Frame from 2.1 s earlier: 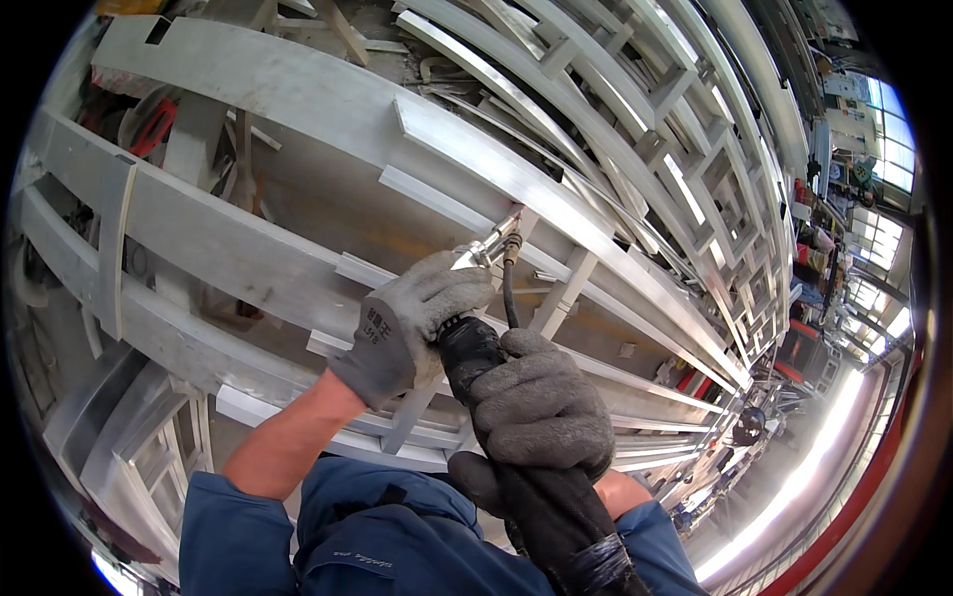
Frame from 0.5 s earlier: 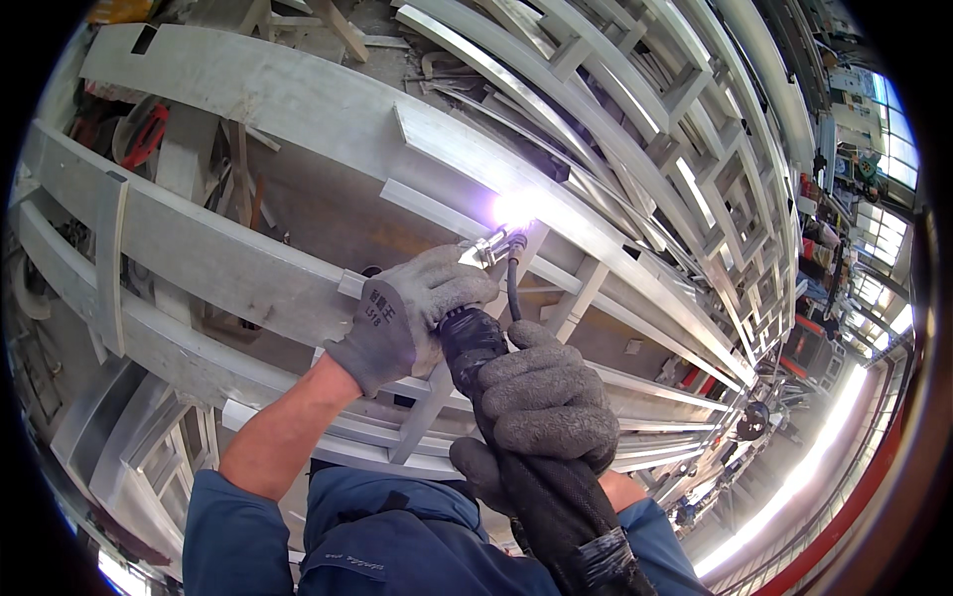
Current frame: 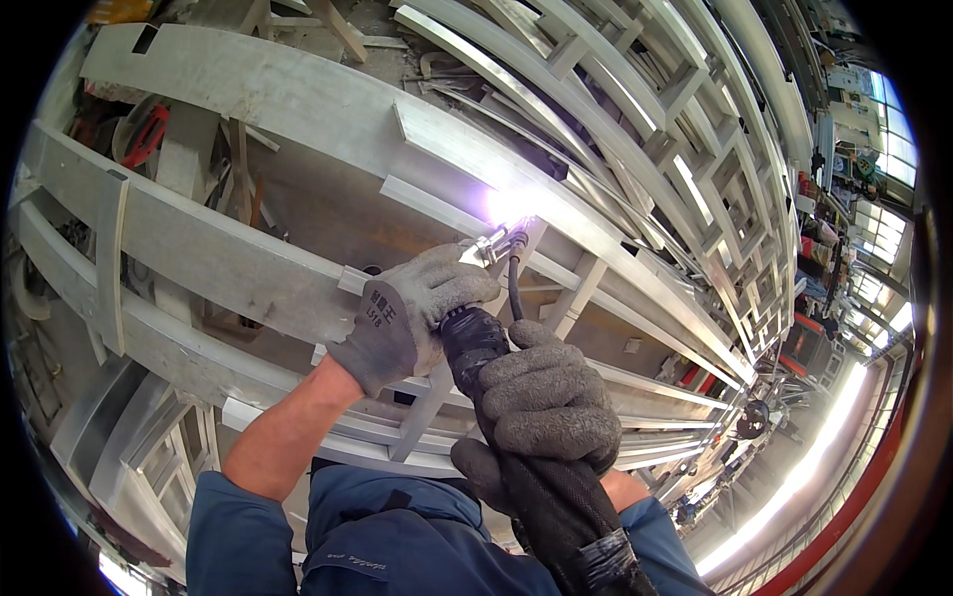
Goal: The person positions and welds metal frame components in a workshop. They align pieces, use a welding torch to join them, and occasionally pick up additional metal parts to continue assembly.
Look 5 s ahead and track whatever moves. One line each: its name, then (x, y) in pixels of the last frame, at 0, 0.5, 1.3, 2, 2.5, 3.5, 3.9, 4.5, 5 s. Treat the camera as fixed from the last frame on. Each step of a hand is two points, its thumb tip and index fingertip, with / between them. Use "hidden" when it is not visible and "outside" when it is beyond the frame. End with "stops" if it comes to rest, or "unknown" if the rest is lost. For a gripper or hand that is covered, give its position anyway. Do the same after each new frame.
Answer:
handheld welding torch: (468, 313) (463, 320) (525, 533) (543, 585) (508, 586) (606, 576) (624, 559) (636, 550) (637, 544)
left hand: (477, 330)/(485, 290) (478, 332)/(485, 292) (526, 459)/(552, 447) (539, 543)/(567, 543) (480, 554)/(506, 561) (569, 543)/(575, 550) (616, 509)/(619, 504) (635, 491)/(636, 481) (637, 486)/(639, 477)
right hand: (440, 458)/(489, 438) (441, 464)/(487, 455) outside outside outside (594, 585)/(604, 581) (622, 569)/(619, 569) (634, 555)/(632, 554) (636, 549)/(634, 549)

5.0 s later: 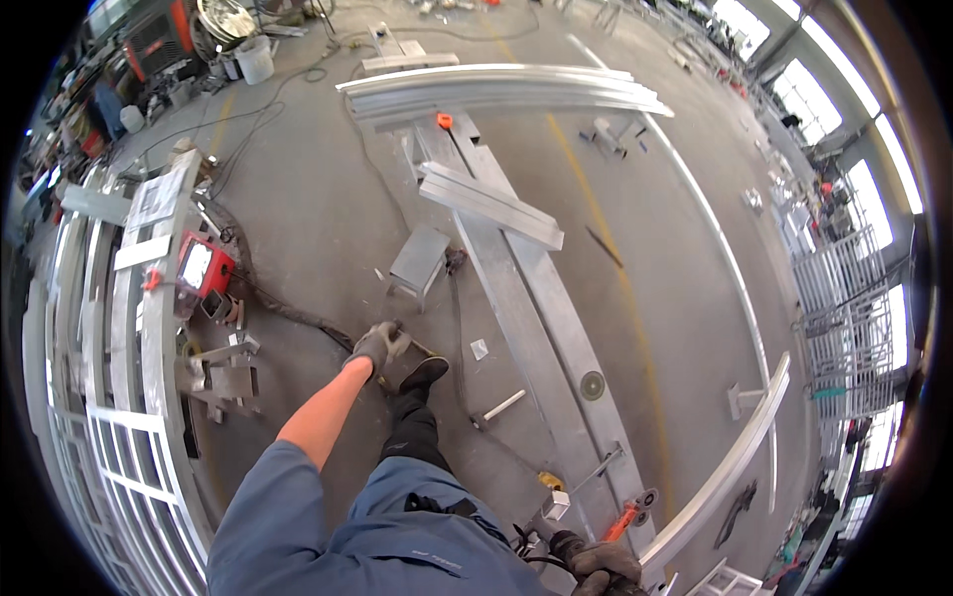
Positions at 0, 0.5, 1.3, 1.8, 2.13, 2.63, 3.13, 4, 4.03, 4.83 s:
handheld welding torch: (554, 529) (553, 354) (544, 330) (505, 445) (463, 546) outside outside outside hidden hidden
short mitered aluminum tube: (487, 218) (485, 221) (449, 270) (334, 319) (251, 383) (220, 509) outside hidden hidden hidden
left hand: (408, 341)/(392, 326) (432, 212)/(420, 226) (388, 258)/(388, 260) (310, 272)/(321, 271) (225, 293)/(260, 286) (213, 450)/(238, 456) outside/(331, 580) outside outside unknown
right hand: (578, 551)/(584, 541) (581, 316)/(586, 315) (561, 297)/(571, 285) (500, 524)/(504, 495) outside outside outside unknown

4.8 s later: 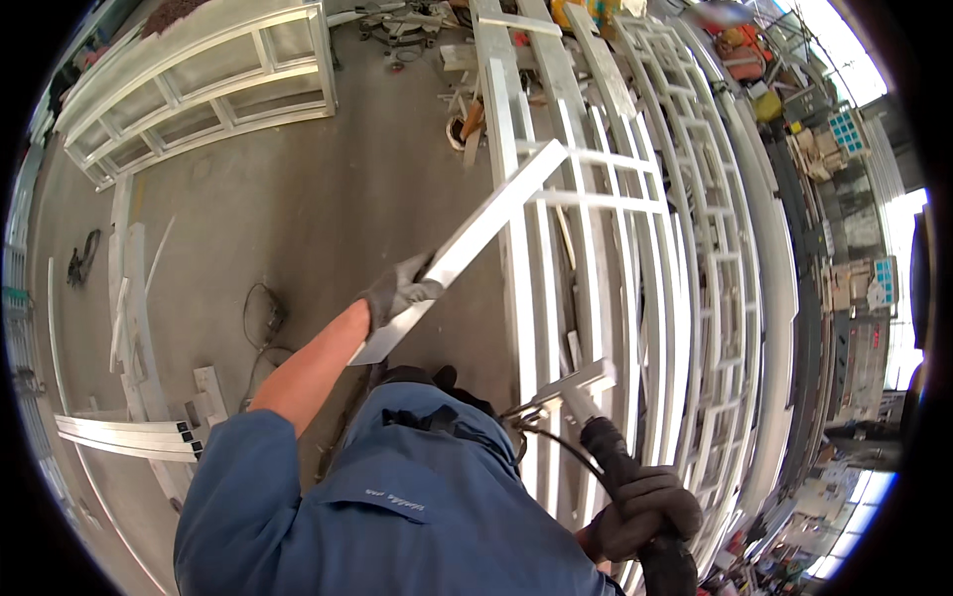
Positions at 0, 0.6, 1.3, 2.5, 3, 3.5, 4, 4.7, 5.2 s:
handheld welding torch: (582, 404) (577, 129) (592, 87) stops
short mitered aluminum tube: (460, 250) (445, 86) (636, 79) (571, 104) (568, 101) (573, 117) (569, 110) stops
left hand: (438, 286)/(440, 253) (431, 92)/(438, 94) (576, 67)/(596, 59) (543, 103)/(564, 98) (546, 101)/(558, 98) (537, 120)/(550, 108) (526, 108)/(544, 102) (522, 112)/(543, 101) (535, 108)/(544, 102)
right hand: (637, 513)/(638, 506) (605, 100)/(620, 117) (644, 54)/(658, 65) (575, 132)/(584, 139) (564, 152)/(572, 158) (544, 175)/(555, 177) (557, 168)/(566, 174) (542, 176)/(550, 185) (535, 191)/(541, 201)

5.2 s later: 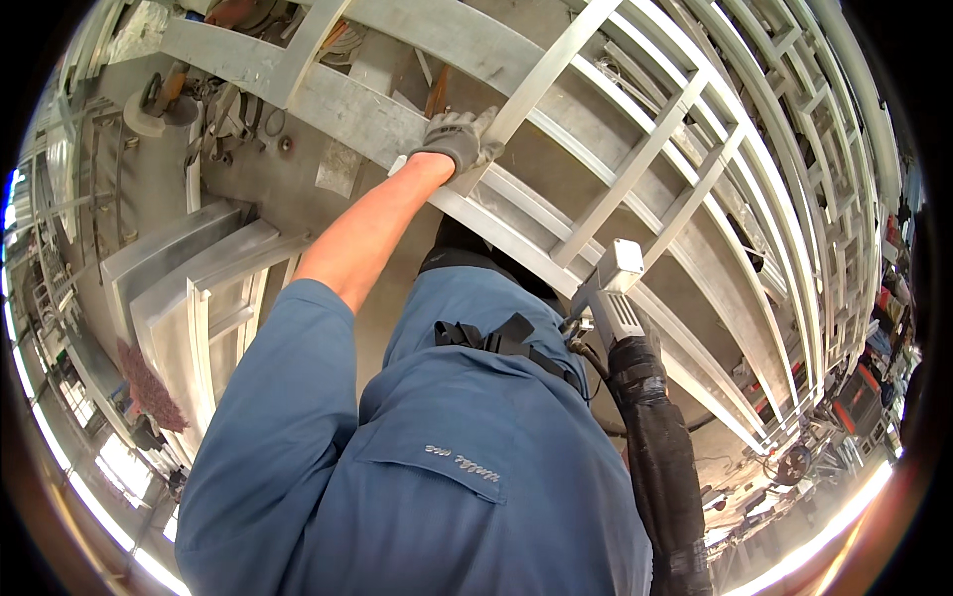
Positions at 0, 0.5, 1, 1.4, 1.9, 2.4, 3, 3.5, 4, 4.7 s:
handheld welding torch: (612, 305) (612, 305) (612, 305) (612, 305) (612, 305) (612, 305) (612, 305) (612, 305) (612, 305) (642, 221)
short mitered aluminum tube: (532, 89) (534, 83) (533, 80) (543, 81) (549, 93) (563, 85) (556, 85) (559, 80) (562, 84) (541, 87)
left hand: (499, 149)/(490, 108) (493, 182)/(483, 113) (486, 181)/(476, 125) (572, 36)/(550, 23) (632, 40)/(579, 6) (625, 30)/(579, 3) (627, 52)/(578, 9) stops
right hand: (615, 317)/(621, 296) (645, 298)/(636, 270) (674, 275)/(666, 245) (684, 171)/(681, 154) (664, 49)/(677, 37) (650, 41)/(654, 27) (645, 37)/(654, 33) (630, 24)/(640, 17) (623, 11)/(629, 11) (674, 202)/(653, 175)

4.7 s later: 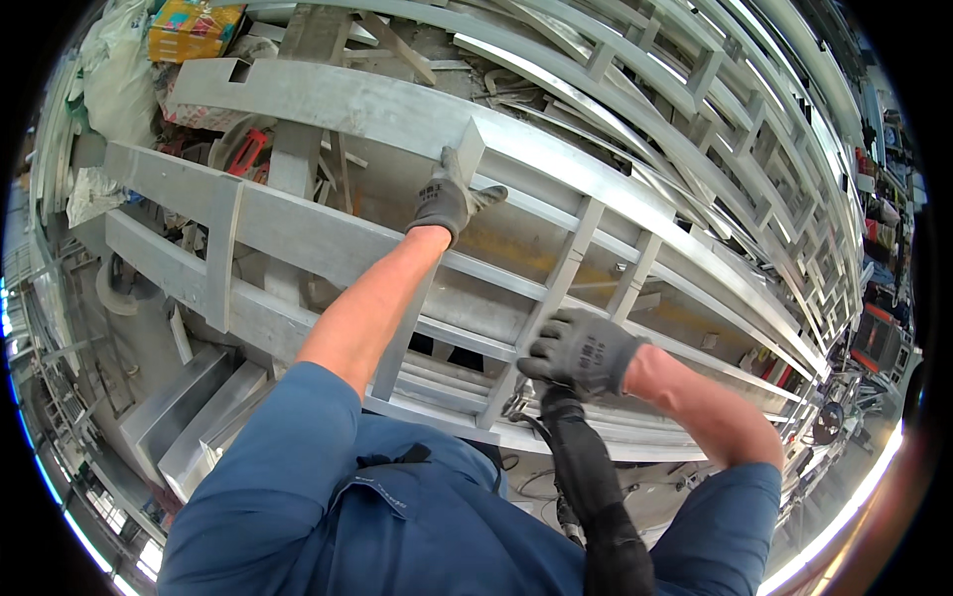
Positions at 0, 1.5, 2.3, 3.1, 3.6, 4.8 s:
handheld welding torch: (548, 380) (543, 228) (533, 218) (535, 221) (549, 242) (454, 442)
short mitered aluminum tube: (427, 271) (433, 253) (432, 251) (429, 255) (433, 263) (424, 279)
left hand: (502, 195)/(444, 147) (495, 202)/(452, 159) (499, 204)/(439, 158) (483, 205)/(442, 156) (500, 203)/(459, 154) (382, 385)/(378, 378)
right hand: (561, 384)/(536, 365) (540, 253)/(548, 236) (534, 239)/(540, 243) (532, 248)/(541, 237) (548, 270)/(562, 244) (492, 459)/(479, 445)

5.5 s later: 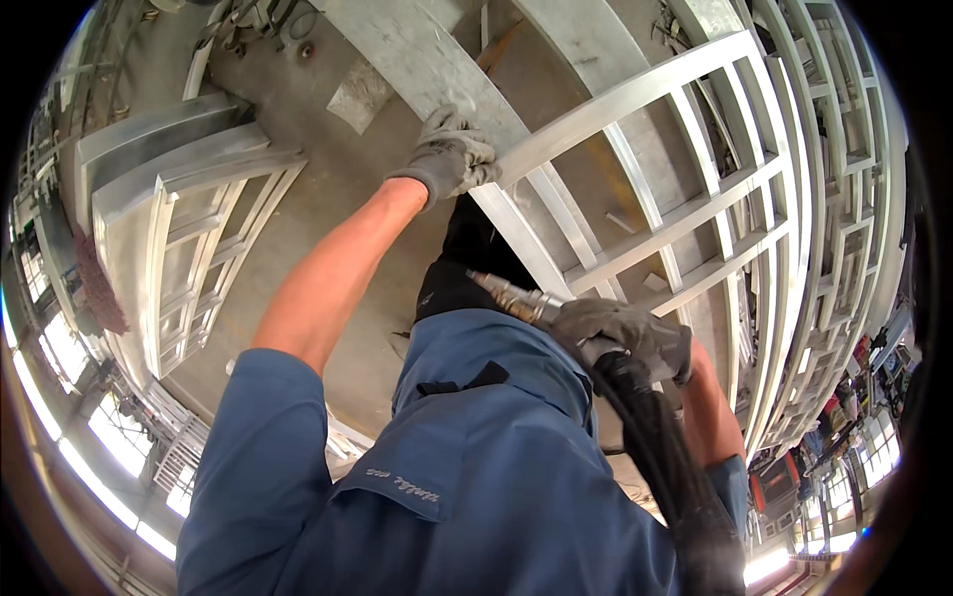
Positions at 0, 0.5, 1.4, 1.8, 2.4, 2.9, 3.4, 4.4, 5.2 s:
handheld welding torch: (566, 317) (564, 265) (564, 265) (564, 265) (564, 265) (564, 265) (564, 265) (654, 284) (599, 244)
short mitered aluminum tube: (625, 98) (629, 102) (621, 101) (623, 102) (621, 103) (622, 102) (623, 100) (598, 104) (582, 117)
right hand: (599, 371)/(566, 331) (570, 169)/(583, 163) (555, 134)/(547, 137) (548, 123)/(545, 133) (554, 124)/(550, 132) (552, 131)/(552, 135) (708, 290)/(718, 230) (649, 341)/(654, 315) (607, 286)/(602, 261)

